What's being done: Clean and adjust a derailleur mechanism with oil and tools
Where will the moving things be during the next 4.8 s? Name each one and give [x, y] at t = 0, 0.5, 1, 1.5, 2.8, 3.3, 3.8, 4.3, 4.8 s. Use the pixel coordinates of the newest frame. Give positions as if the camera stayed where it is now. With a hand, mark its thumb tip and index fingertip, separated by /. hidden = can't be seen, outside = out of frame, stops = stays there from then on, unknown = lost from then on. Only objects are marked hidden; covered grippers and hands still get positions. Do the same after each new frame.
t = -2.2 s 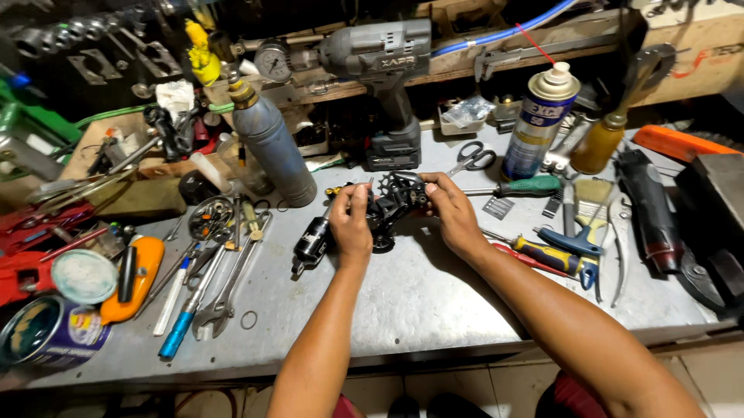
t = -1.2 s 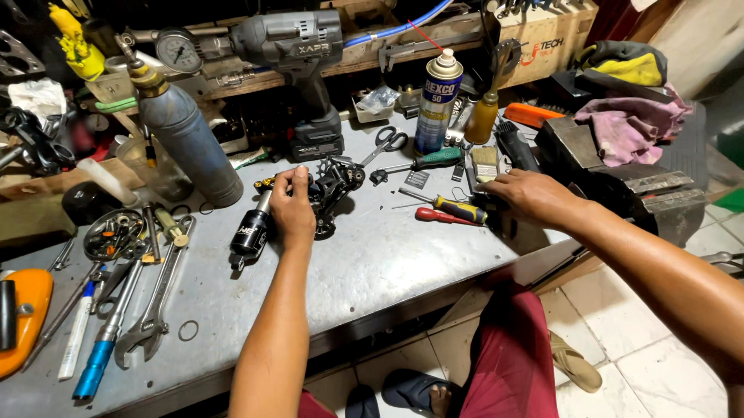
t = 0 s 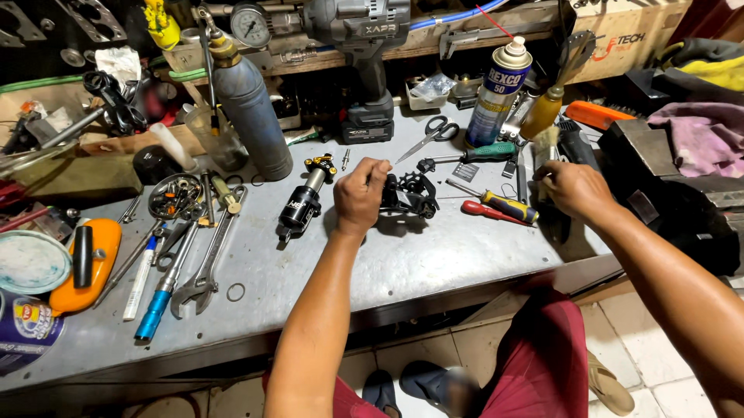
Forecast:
black bicycle rear derailleur: [406, 196] [411, 206] [412, 219] [410, 223] [405, 216] [405, 218] [407, 216] [401, 216] [412, 224]
paintbrush with blue-tipped handle: [549, 165] [558, 158] [488, 219] [473, 226] [441, 238] [431, 258] [442, 261] [476, 259] [491, 231]
left hand: [384, 162]/[387, 173] [409, 183]/[397, 181] [414, 193]/[394, 192] [415, 192]/[393, 193] [407, 180]/[383, 196] [405, 180]/[384, 196] [409, 178]/[389, 193] [406, 177]/[388, 193] [416, 186]/[393, 199]
right hand: [543, 179]/[541, 177] [558, 166]/[552, 147] [481, 230]/[488, 223] [461, 229]/[462, 227] [435, 245]/[437, 246] [432, 269]/[434, 269] [437, 277]/[435, 270] [471, 264]/[466, 260] [485, 243]/[481, 240]

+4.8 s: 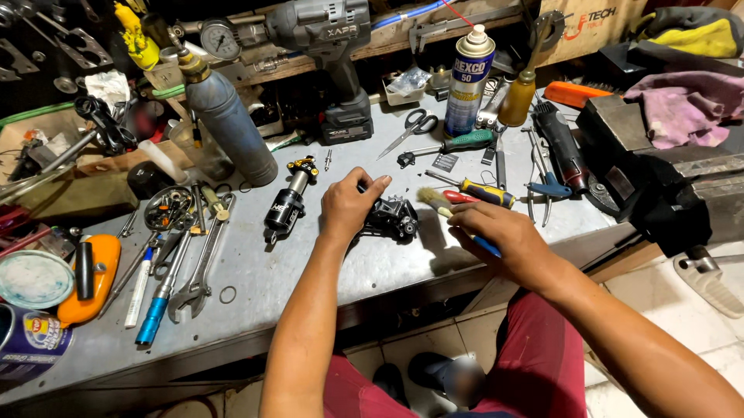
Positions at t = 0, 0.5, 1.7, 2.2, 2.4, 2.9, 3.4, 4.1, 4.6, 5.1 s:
black bicycle rear derailleur: [389, 218] [389, 219] [386, 219] [379, 214] [382, 217] [375, 244] [371, 281] [386, 296] [379, 277] [383, 266]
paintbrush with blue-tipped handle: [456, 218] [535, 177] [575, 170] stops
pink cloth rag: [681, 109] [681, 109] [659, 93] [603, 154] [578, 182] [502, 264] [433, 251] [409, 280] [404, 271] [396, 295]
left hand: [389, 181]/[370, 195] [388, 180]/[369, 196] [378, 178]/[365, 197] [372, 176]/[360, 181] [395, 225]/[379, 189] [380, 261]/[360, 239] [374, 306]/[352, 279] [396, 324]/[374, 287] [381, 276]/[359, 263] [373, 281]/[360, 262]
right hand: [452, 230]/[448, 228] [527, 195]/[530, 180] [636, 114]/[636, 93] unknown

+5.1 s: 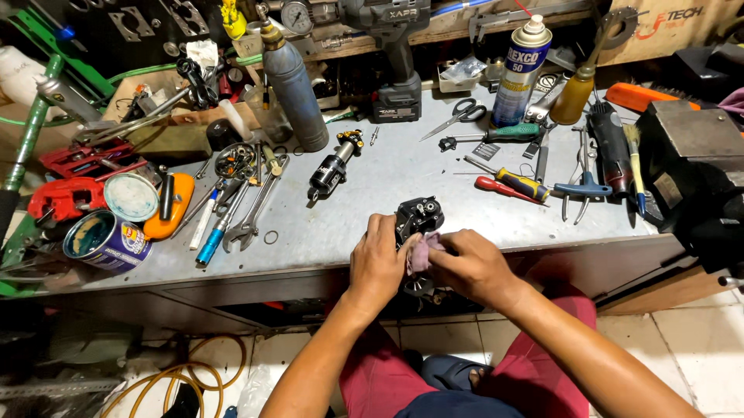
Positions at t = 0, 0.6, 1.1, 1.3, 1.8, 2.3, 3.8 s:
black bicycle rear derailleur: [418, 232] [403, 214] [404, 208] [404, 209] [413, 209] [410, 194] [414, 188]
pink cloth rag: [425, 252] [537, 217] [685, 87] [637, 86] [657, 77] stops
left hand: [408, 244]/[398, 226] [400, 235]/[388, 211] [398, 232]/[390, 205] [400, 228]/[388, 203] [412, 229]/[399, 206] [421, 200]/[390, 190] [415, 195]/[381, 174]
right hand: [436, 257]/[425, 248] [542, 177]/[540, 178] [686, 114]/[688, 87] [629, 89]/[639, 69] [430, 209]/[431, 193] [394, 226]/[388, 207] [407, 224]/[404, 229]

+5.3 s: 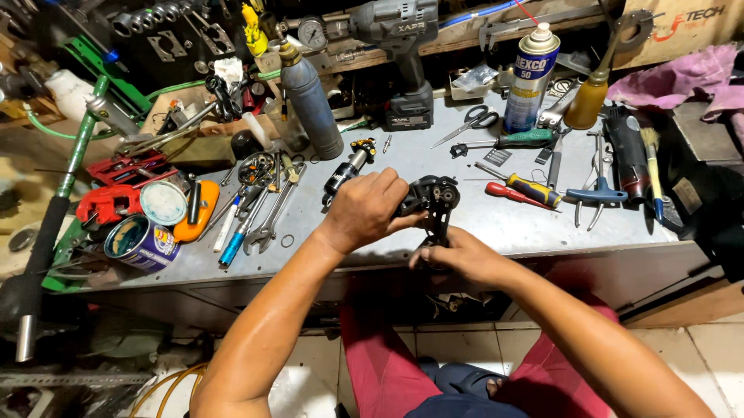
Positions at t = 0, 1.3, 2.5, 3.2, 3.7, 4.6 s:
black bicycle rear derailleur: [429, 203] [430, 205] [433, 198] [434, 210] [426, 218] [436, 212]
left hand: [433, 217]/[400, 197] [433, 229]/[416, 194] [419, 223]/[394, 220] [433, 251]/[398, 235] [419, 252]/[390, 234] [426, 239]/[394, 207]
right hand: [416, 253]/[415, 255] [451, 203]/[441, 200] [468, 195]/[443, 188] [475, 196]/[424, 198] [427, 243]/[450, 183] [442, 232]/[480, 198]

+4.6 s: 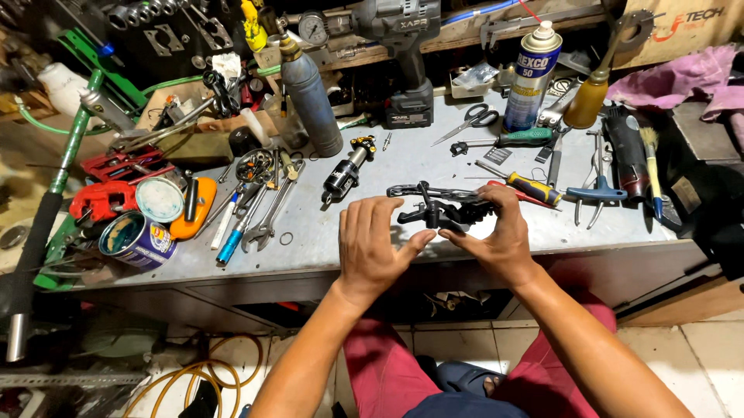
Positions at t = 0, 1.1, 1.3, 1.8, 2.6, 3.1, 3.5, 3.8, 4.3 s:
black bicycle rear derailleur: [442, 208] [458, 209] [450, 228] [443, 232] [448, 235] [446, 225] stops
left hand: [433, 235]/[401, 202] [433, 223]/[412, 176] [438, 249]/[423, 204] [430, 260]/[417, 229] [433, 281]/[420, 230] [431, 271]/[412, 239] [431, 271]/[416, 251] [433, 263]/[418, 241] [430, 264]/[417, 245]
right hand: [447, 229]/[486, 195] [464, 231]/[489, 203] [459, 251]/[483, 216] [456, 246]/[464, 205] [466, 247]/[469, 199] [459, 236]/[459, 184] [454, 240]/[455, 189] [453, 239]/[452, 189] [455, 234]/[457, 178]

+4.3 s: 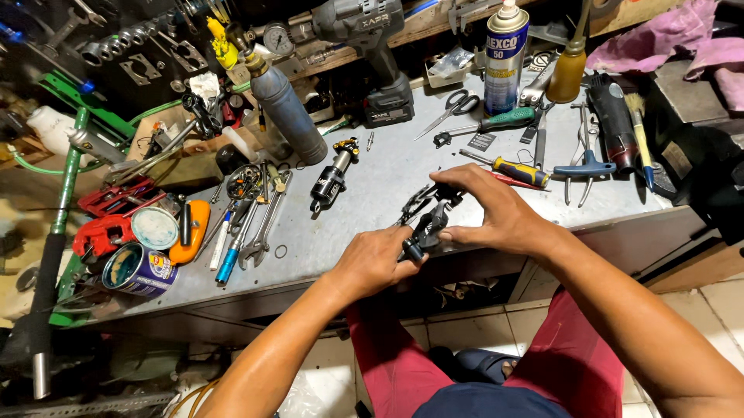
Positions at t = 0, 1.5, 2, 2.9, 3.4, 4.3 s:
black bicycle rear derailleur: [428, 219] [405, 197] [408, 192] [416, 188] [396, 184] [396, 188]
left hand: [421, 262]/[407, 245] [392, 231]/[374, 241] [399, 225]/[383, 238] [404, 230]/[393, 244] [390, 229]/[376, 230] [389, 232]/[366, 213]
right hand: [440, 231]/[435, 173] [377, 229]/[393, 252] [392, 221]/[402, 241] [405, 213]/[402, 217] [429, 228]/[419, 201] [429, 222]/[421, 215]

